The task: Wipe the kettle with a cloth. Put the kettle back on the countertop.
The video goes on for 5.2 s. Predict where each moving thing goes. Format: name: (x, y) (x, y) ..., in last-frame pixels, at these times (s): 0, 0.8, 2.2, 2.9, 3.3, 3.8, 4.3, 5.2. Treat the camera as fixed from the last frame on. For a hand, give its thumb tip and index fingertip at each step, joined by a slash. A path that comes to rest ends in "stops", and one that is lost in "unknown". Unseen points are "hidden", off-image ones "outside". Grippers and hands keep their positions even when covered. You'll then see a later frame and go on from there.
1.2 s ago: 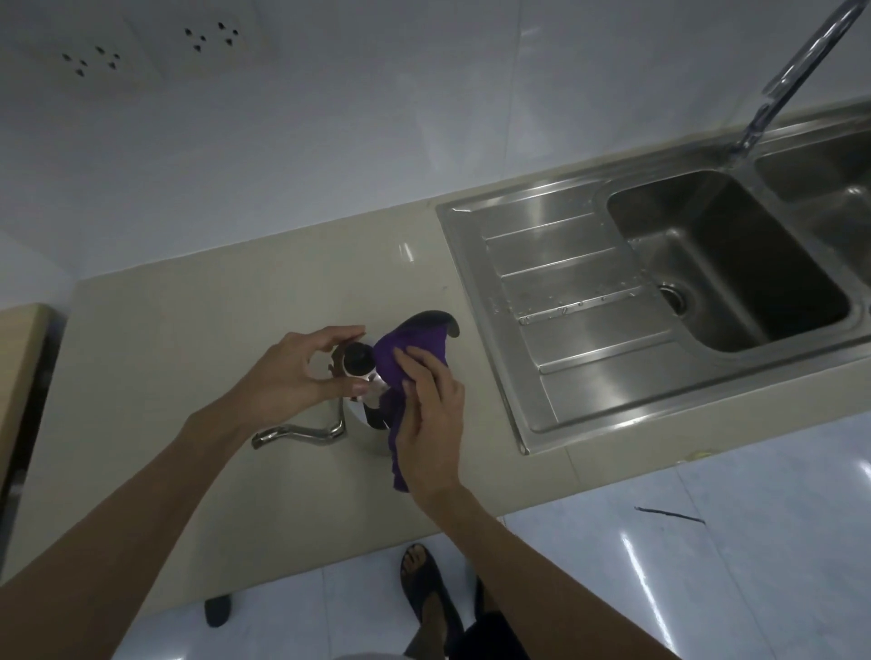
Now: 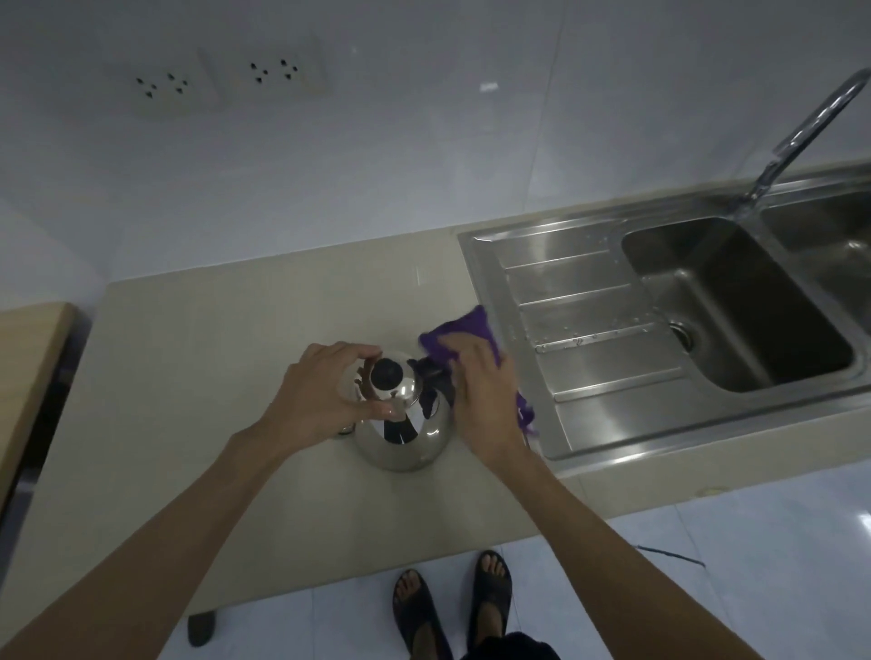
steel gooseneck kettle: (399, 408) (391, 397) (389, 378) (390, 376) (391, 389) (391, 391) (390, 392) (377, 350)
purple cloth: (476, 357) (504, 457) (456, 383) (437, 355) (449, 417) (458, 419) (561, 403) (556, 375)
left hand: (402, 415)/(386, 349) (370, 393)/(380, 328) (381, 366)/(373, 322) (392, 377)/(373, 335) (374, 380)/(379, 332) (373, 379)/(373, 328) (376, 435)/(349, 410) (326, 376)/(321, 356)
right hand: (459, 367)/(443, 344) (500, 397)/(490, 414) (469, 360)/(469, 326) (441, 350)/(438, 310) (458, 396)/(453, 361) (459, 392)/(448, 377) (553, 399)/(548, 380) (409, 323)/(410, 328)

